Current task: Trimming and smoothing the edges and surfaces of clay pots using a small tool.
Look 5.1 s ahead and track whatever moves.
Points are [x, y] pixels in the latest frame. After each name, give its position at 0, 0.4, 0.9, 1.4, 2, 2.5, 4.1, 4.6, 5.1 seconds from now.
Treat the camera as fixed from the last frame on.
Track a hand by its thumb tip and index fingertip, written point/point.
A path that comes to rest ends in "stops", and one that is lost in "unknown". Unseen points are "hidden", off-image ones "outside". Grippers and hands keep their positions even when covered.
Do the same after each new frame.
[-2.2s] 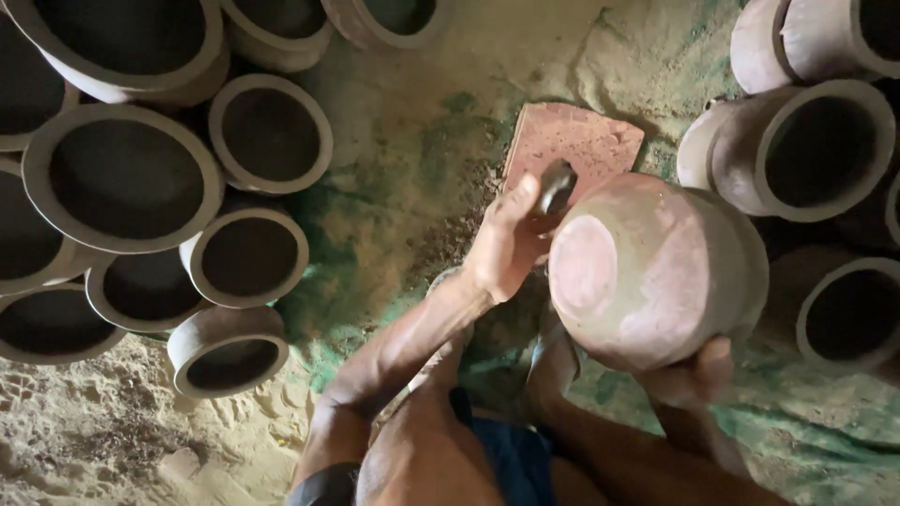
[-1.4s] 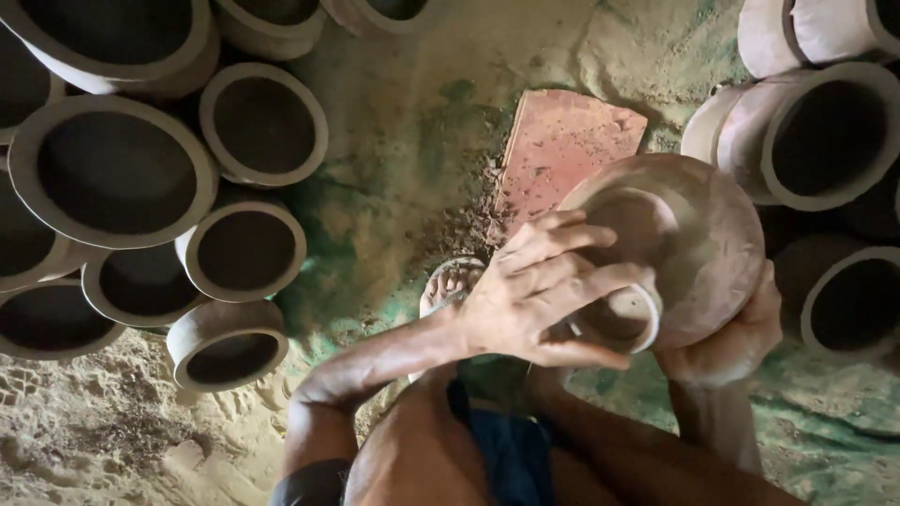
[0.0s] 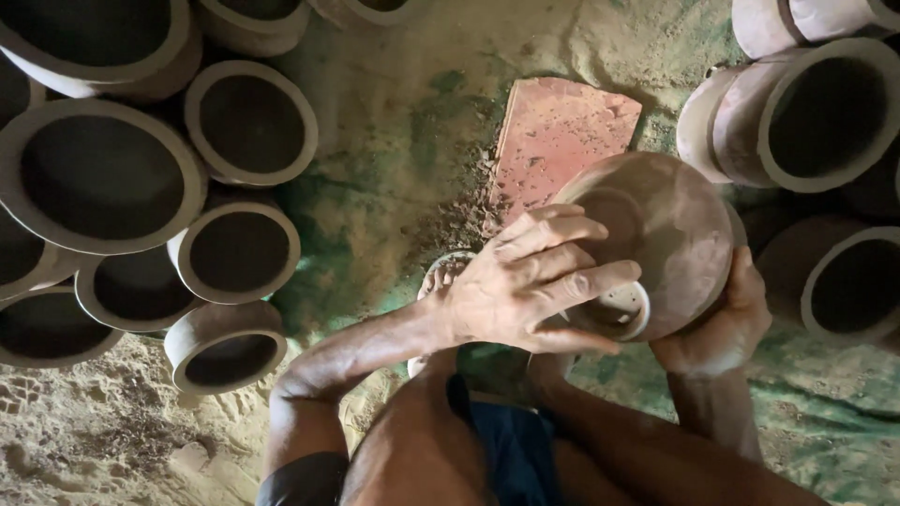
round clay pot: [647, 246] [636, 241] [620, 252] [641, 232] [630, 230] [663, 226] outside outside outside
small ring-shaped scraping tool: [610, 305] [480, 240] [530, 167] [621, 301] [562, 306] [455, 167] [450, 141] stops
left hand: [613, 350]/[628, 269] [494, 293]/[504, 219] [497, 166]/[540, 138] [626, 344]/[625, 260] [581, 328]/[575, 267] [473, 180]/[456, 150] [467, 164]/[446, 117] stops
right hand: [754, 247]/[693, 200] [733, 257]/[687, 216] [716, 258]/[668, 217] [735, 235]/[682, 198] [732, 227]/[683, 188] [704, 237]/[697, 192] outside outside outside

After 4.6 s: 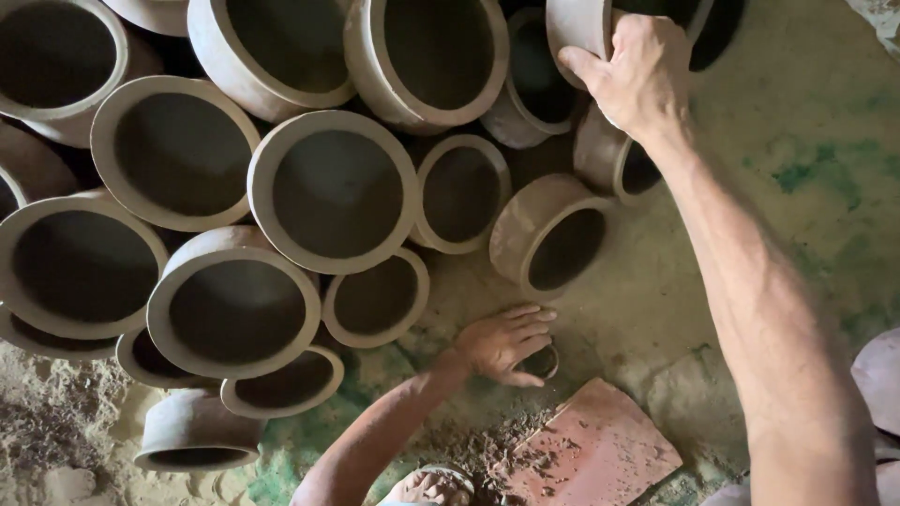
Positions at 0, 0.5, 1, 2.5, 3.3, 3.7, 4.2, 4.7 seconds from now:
small ring-shaped scraping tool: [536, 360] [535, 359] [532, 361] [546, 480] [563, 465] outside outside outside
clay pot with flat rim: hidden hidden hidden outside outside outside outside [676, 504]
left hand: [538, 389]/[544, 338] [535, 391]/[541, 339] [532, 388]/[539, 339] outside/[554, 447] [570, 492]/[578, 445] [658, 440]/[663, 400] outside outside
right hand: [571, 59]/[618, 57] [561, 43]/[607, 57] outside outside outside outside outside outside

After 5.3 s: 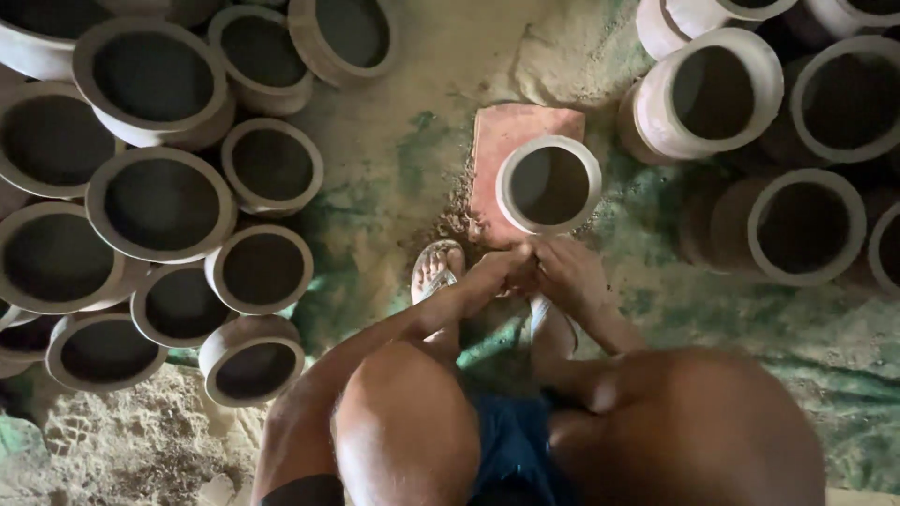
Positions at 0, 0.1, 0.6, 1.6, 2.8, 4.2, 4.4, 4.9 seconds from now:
small ring-shaped scraping tool: [519, 274] [520, 277] [517, 270] [527, 278] [504, 276] [471, 212] [484, 206] [553, 143]
left hand: [522, 247]/[540, 270] [529, 255]/[537, 278] [533, 289]/[523, 250] [527, 307]/[536, 257] [509, 297]/[511, 249] [483, 216]/[472, 201] [499, 208]/[487, 194] [558, 152]/[559, 143]
right hand: [538, 262]/[532, 236] [540, 263]/[532, 244] [535, 271]/[530, 267] [538, 270]/[535, 273] [523, 287]/[521, 297] [505, 233]/[518, 224] [499, 220]/[517, 221] [499, 222]/[517, 224]

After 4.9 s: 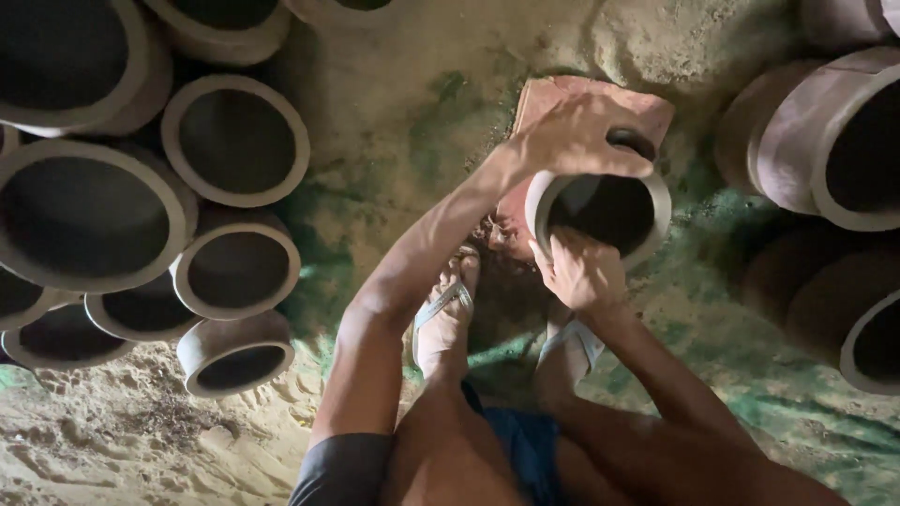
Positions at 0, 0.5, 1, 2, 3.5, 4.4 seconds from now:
small ring-shaped scraping tool: [630, 146] [497, 265] [521, 210] [502, 189] [567, 151] [619, 191]
clay pot with flat rim: [599, 214] [599, 211] [602, 210] [581, 225] [557, 227] [561, 243]
left hand: [635, 169]/[637, 142] [519, 275]/[509, 228] [535, 221]/[527, 186] [520, 200]/[513, 160] [591, 196]/[593, 130] [633, 217]/[624, 191]
right hand: [533, 242]/[556, 248] [545, 249]/[556, 240] [527, 250]/[552, 249] [533, 291]/[543, 264] [584, 284]/[575, 253] [523, 281]/[537, 276]

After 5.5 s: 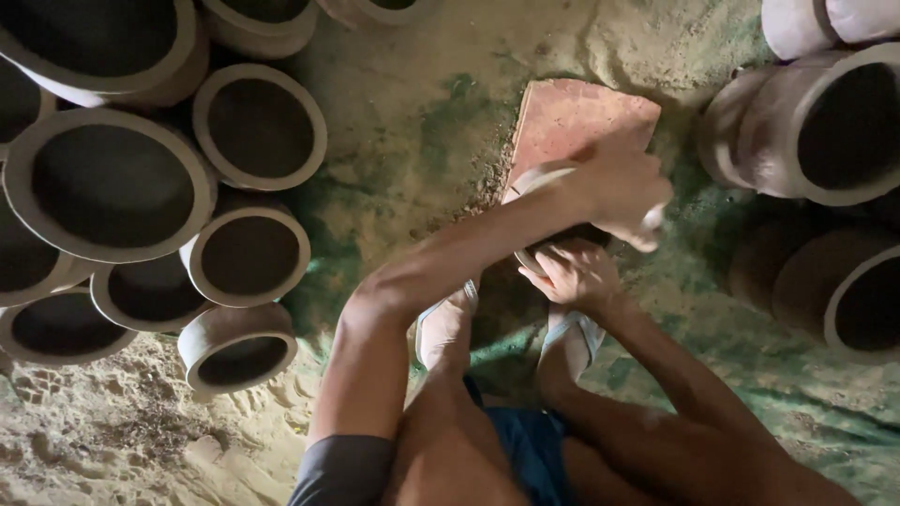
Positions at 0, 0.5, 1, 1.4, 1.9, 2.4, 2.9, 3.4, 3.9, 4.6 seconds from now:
small ring-shaped scraping tool: [647, 215] [516, 162] [534, 184] [495, 163] [538, 167] [526, 206] [593, 269] [579, 271] [591, 267] [609, 263]
clay pot with flat rim: [562, 219] [569, 228] [559, 248] [553, 240] [557, 254] [566, 253] [571, 235] [579, 233] [590, 227] [611, 228]
left hand: [643, 236]/[643, 203] [490, 154]/[527, 161] [494, 168]/[527, 173] [472, 163]/[507, 147] [507, 154]/[550, 161] [547, 239]/[531, 178] [610, 300]/[596, 227] [597, 306]/[579, 228] [606, 294]/[592, 227] [619, 296]/[611, 225]
right hand: [525, 269]/[533, 258] [624, 230]/[612, 249] [614, 288]/[578, 273] [611, 262]/[578, 263] [619, 292]/[583, 293] [624, 249]/[602, 272] [627, 240]/[590, 273] [631, 237]/[599, 272] [631, 243]/[604, 271] [662, 226]/[639, 258]

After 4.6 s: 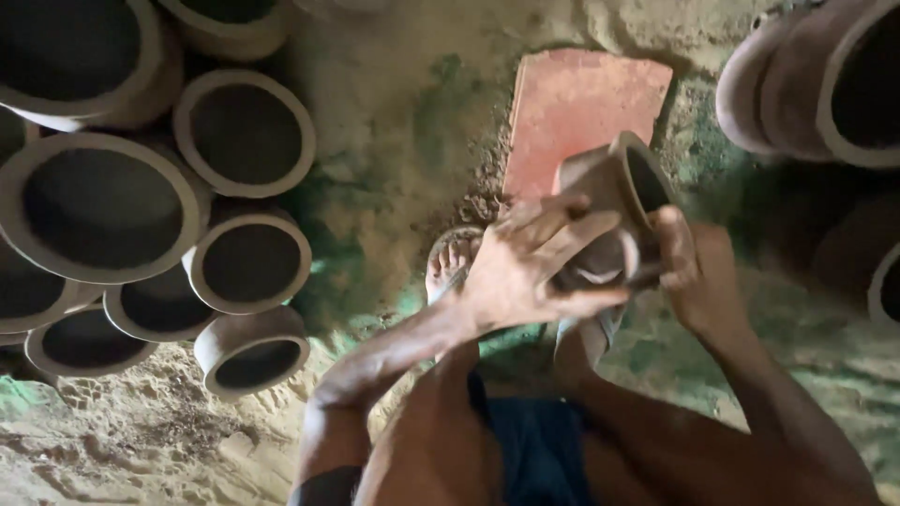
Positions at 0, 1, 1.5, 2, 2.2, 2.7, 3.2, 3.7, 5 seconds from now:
small ring-shaped scraping tool: [603, 256] [603, 267] [495, 238] [533, 139] [531, 149] [582, 282] [550, 257] [549, 248] [581, 289]
clay pot with flat rim: [615, 211] [632, 216] [668, 197] [594, 239] [587, 247] [594, 236] [602, 238] [610, 240] [618, 233]
left hand: [617, 291]/[602, 214] [622, 302]/[610, 231] [504, 267]/[503, 202] [501, 130]/[543, 139] [499, 141]/[539, 131] [593, 320]/[589, 243] [564, 297]/[564, 222] [562, 289]/[568, 205] [591, 315]/[598, 250]
right hand: [670, 207]/[649, 242] [728, 185]/[689, 227] [805, 180]/[714, 184] [633, 296]/[622, 288] [613, 289]/[606, 278] [658, 252]/[613, 278] [664, 257]/[622, 288] [673, 252]/[650, 285] [681, 238]/[643, 265]

